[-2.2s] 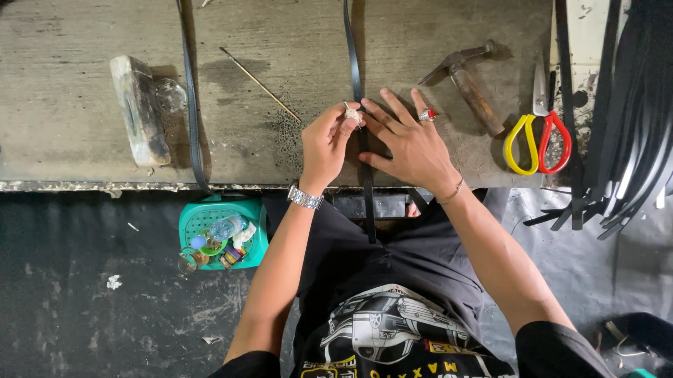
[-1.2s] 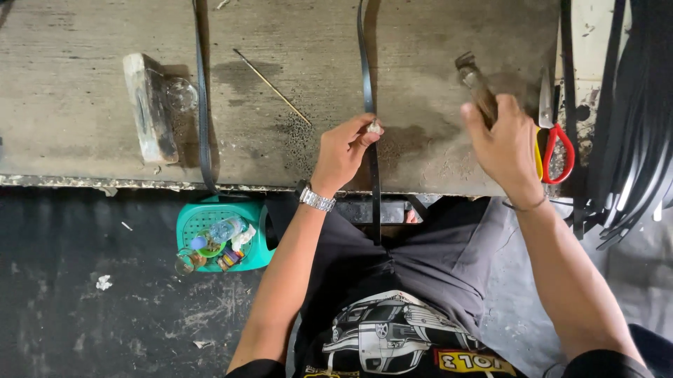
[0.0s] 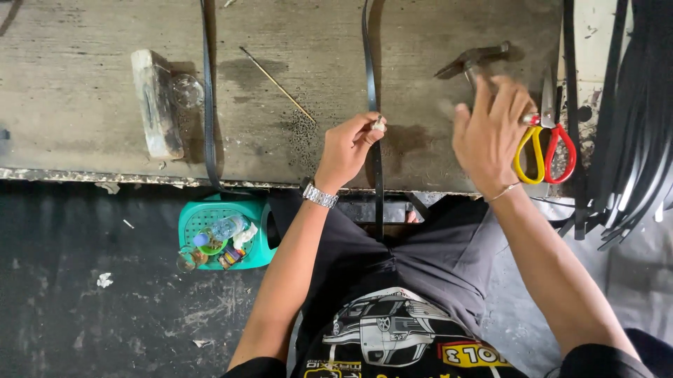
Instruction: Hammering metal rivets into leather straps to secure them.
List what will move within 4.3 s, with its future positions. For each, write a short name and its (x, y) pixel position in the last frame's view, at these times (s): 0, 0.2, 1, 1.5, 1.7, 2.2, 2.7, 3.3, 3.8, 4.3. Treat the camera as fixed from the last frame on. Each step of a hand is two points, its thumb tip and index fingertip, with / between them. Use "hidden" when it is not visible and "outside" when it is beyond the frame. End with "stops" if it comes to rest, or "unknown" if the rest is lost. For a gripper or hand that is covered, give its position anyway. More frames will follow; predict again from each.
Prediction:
wooden-handled hammer: (481, 82) (483, 84) (483, 84) (483, 84) (483, 84) (483, 84) (483, 84) (490, 83) (413, 124) (433, 111)
metal punch with white wrapped grip: (379, 124) (379, 123) (358, 111) (365, 114) (364, 115) (367, 115) (371, 118) (377, 121) stops
black leather strap: (371, 89) (372, 86) (369, 86) (369, 86) (368, 86) (369, 85) (369, 85) (370, 81) (367, 70) (368, 81)
left hand: (384, 128)/(381, 116) (382, 128)/(380, 116) (357, 112)/(358, 102) (365, 116)/(366, 109) (366, 117)/(367, 108) (367, 117)/(368, 108) (374, 121)/(374, 112) (381, 125)/(379, 113) (383, 130)/(380, 113) (385, 131)/(381, 116)
right hand: (465, 104)/(478, 80) (374, 140)/(382, 96) (372, 157)/(373, 115) (372, 158)/(375, 118) (373, 157)/(375, 117) (373, 157)/(376, 117) (374, 159)/(378, 120) (482, 99)/(508, 95) (417, 150)/(437, 143) (431, 136)/(448, 140)

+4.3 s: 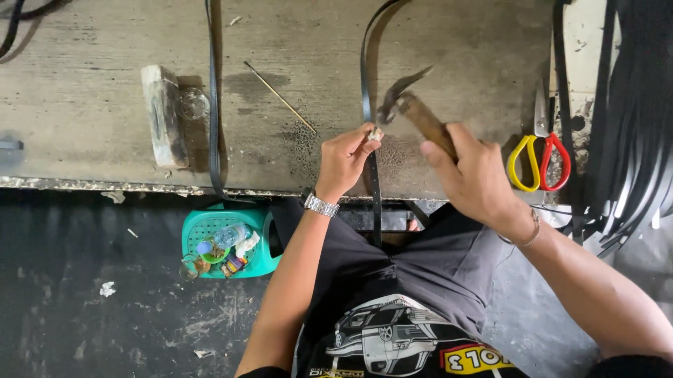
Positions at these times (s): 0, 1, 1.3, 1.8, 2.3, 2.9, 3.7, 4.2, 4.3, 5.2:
wooden-handled hammer: (426, 122) (470, 93) (470, 93) (470, 93) (470, 93) (434, 115) (456, 109) (463, 99) stops
metal punch with white wrapped grip: (375, 134) (358, 126) (360, 127) (360, 126) (371, 132) (373, 136) (372, 137) (368, 133) (362, 130) (362, 125)
left hand: (382, 141)/(378, 127) (361, 128)/(361, 118) (364, 128)/(363, 119) (365, 128)/(364, 119) (377, 139)/(372, 126) (377, 143)/(371, 130) (380, 141)/(375, 129) (374, 140)/(371, 127) (366, 134)/(366, 124) (367, 126)/(366, 116)
right hand: (425, 146)/(442, 149) (368, 169)/(373, 133) (368, 169)/(374, 132) (369, 169)/(374, 132) (394, 146)/(396, 118) (435, 138)/(446, 131) (453, 127)/(469, 120) (368, 160)/(371, 119) (364, 161)/(369, 124) (363, 169)/(374, 136)

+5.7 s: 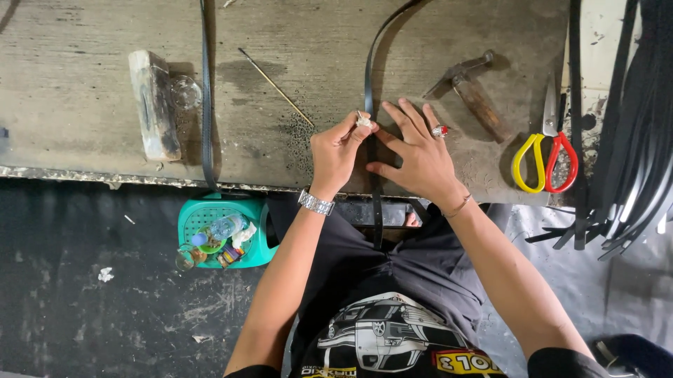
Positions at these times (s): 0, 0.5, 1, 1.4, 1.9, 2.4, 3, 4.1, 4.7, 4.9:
wooden-handled hammer: (473, 96) (473, 96) (473, 96) (473, 96) (473, 96) (444, 110) (414, 133) (469, 85) stops
metal punch with white wrapped grip: (363, 121) (363, 121) (364, 122) (364, 122) (371, 126) (375, 129) (376, 133) (329, 115) (355, 109) (357, 108)
left hand: (369, 124)/(369, 112) (371, 125)/(369, 113) (371, 124)/(369, 112) (371, 125)/(370, 113) (377, 133)/(374, 117) (377, 136)/(373, 121) (379, 140)/(378, 122) (326, 116)/(332, 105) (358, 113)/(358, 101) (360, 113)/(361, 101)
right hand: (362, 167)/(374, 132) (362, 166)/(374, 131) (362, 166)/(374, 131) (362, 166)/(374, 131) (445, 111)/(472, 86) (445, 135)/(462, 130) (417, 160)/(437, 151) (361, 161)/(378, 112) (362, 169)/(372, 123) (361, 171)/(372, 124)

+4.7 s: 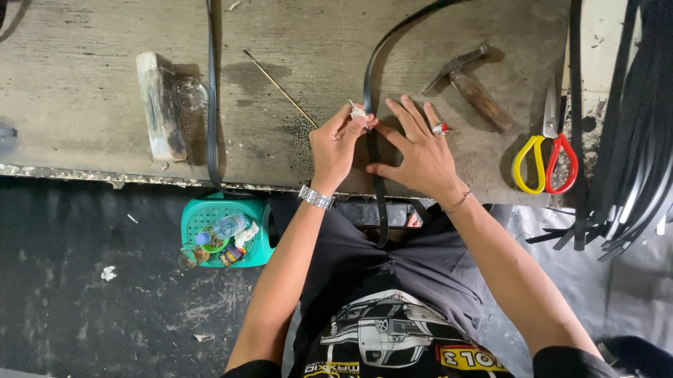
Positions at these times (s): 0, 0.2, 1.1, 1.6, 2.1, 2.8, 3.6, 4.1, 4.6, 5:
wooden-handled hammer: (470, 88) (470, 88) (470, 88) (470, 88) (474, 90) (419, 119) (472, 83) stops
metal punch with white wrapped grip: (359, 112) (360, 111) (364, 117) (368, 120) (371, 123) (375, 124) (372, 122) (328, 158) (338, 217) (307, 210)
black leather strap: (367, 86) (368, 85) (369, 83) (370, 83) (369, 86) (368, 86) (370, 87) (368, 94) (356, 101) (340, 103)
left hand: (362, 116)/(362, 105) (364, 116)/(364, 104) (372, 118)/(368, 105) (375, 122)/(374, 108) (376, 130)/(376, 118) (378, 132)/(378, 118) (377, 129)/(376, 117) (322, 151)/(336, 156) (363, 213)/(349, 226) (329, 204)/(319, 219)
right hand: (366, 171)/(375, 126) (364, 172)/(376, 127) (364, 169)/(376, 125) (365, 168)/(379, 125) (473, 110)/(493, 99) (420, 145)/(440, 139) (447, 114)/(457, 90) (366, 154)/(384, 115) (389, 141)/(391, 110) (357, 241)/(363, 239)

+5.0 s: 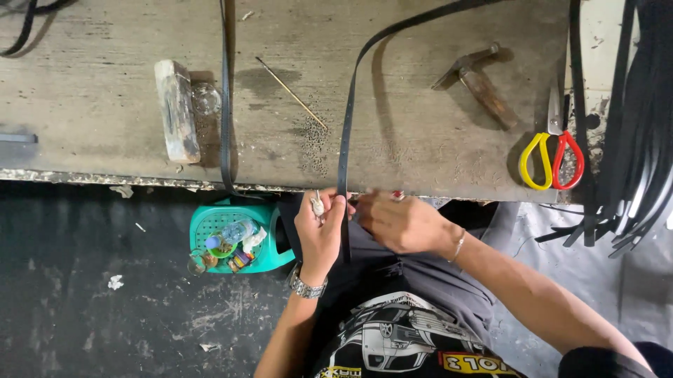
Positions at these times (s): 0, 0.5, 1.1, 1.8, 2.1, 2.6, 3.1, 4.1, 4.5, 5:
metal punch with white wrapped grip: (318, 207) (370, 179) (369, 156) (368, 129) stops
black leather strap: (350, 100) (428, 75) (440, 72) (253, 165) (109, 172) hidden hidden hidden hidden hidden
black leather strap: hidden hidden hidden hidden hidden hidden hidden (653, 179) (594, 98) (480, 82)
left hand: (340, 198)/(330, 213) (399, 182)/(387, 190) (404, 71)/(444, 77) outside/(18, 165) outside outside (460, 148)/(469, 148) (548, 176)/(558, 180) (539, 181)/(531, 201) (397, 221)/(400, 234)
right hand: (368, 234)/(374, 233) (451, 124)/(427, 104) (459, 159)/(445, 140) (642, 101)/(621, 84) outside outside (536, 169)/(532, 164) (632, 206)/(623, 219) (505, 215)/(505, 216) (501, 35)/(490, 29)

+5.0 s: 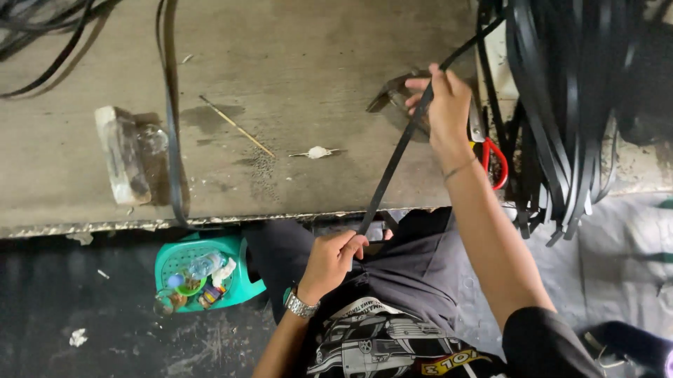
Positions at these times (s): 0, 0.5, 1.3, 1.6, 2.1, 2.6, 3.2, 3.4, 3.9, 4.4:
metal punch with white wrapped grip: (318, 152) (318, 152) (322, 148) (317, 170) (318, 171) (321, 166) (322, 161) (324, 157) (339, 179) (345, 185)
black leather strap: (421, 110) (329, 95) (338, 104) stops
left hand: (360, 237)/(364, 250) (350, 212)/(363, 226) (325, 156)/(317, 153) (323, 174)/(314, 166) (316, 168)/(310, 157) (321, 155)/(314, 142) (326, 174)/(328, 155) (326, 161)/(330, 161) (340, 178)/(349, 184) (339, 182)/(356, 204)
right hand: (435, 71)/(427, 67) (348, 76)/(350, 58) (335, 186)/(338, 138) (335, 183)/(336, 143) (333, 194)/(337, 144) (336, 187)/(339, 146) (336, 195)/(338, 144) (338, 195)/(339, 145) (337, 195)/(337, 145) (343, 181)/(338, 145)

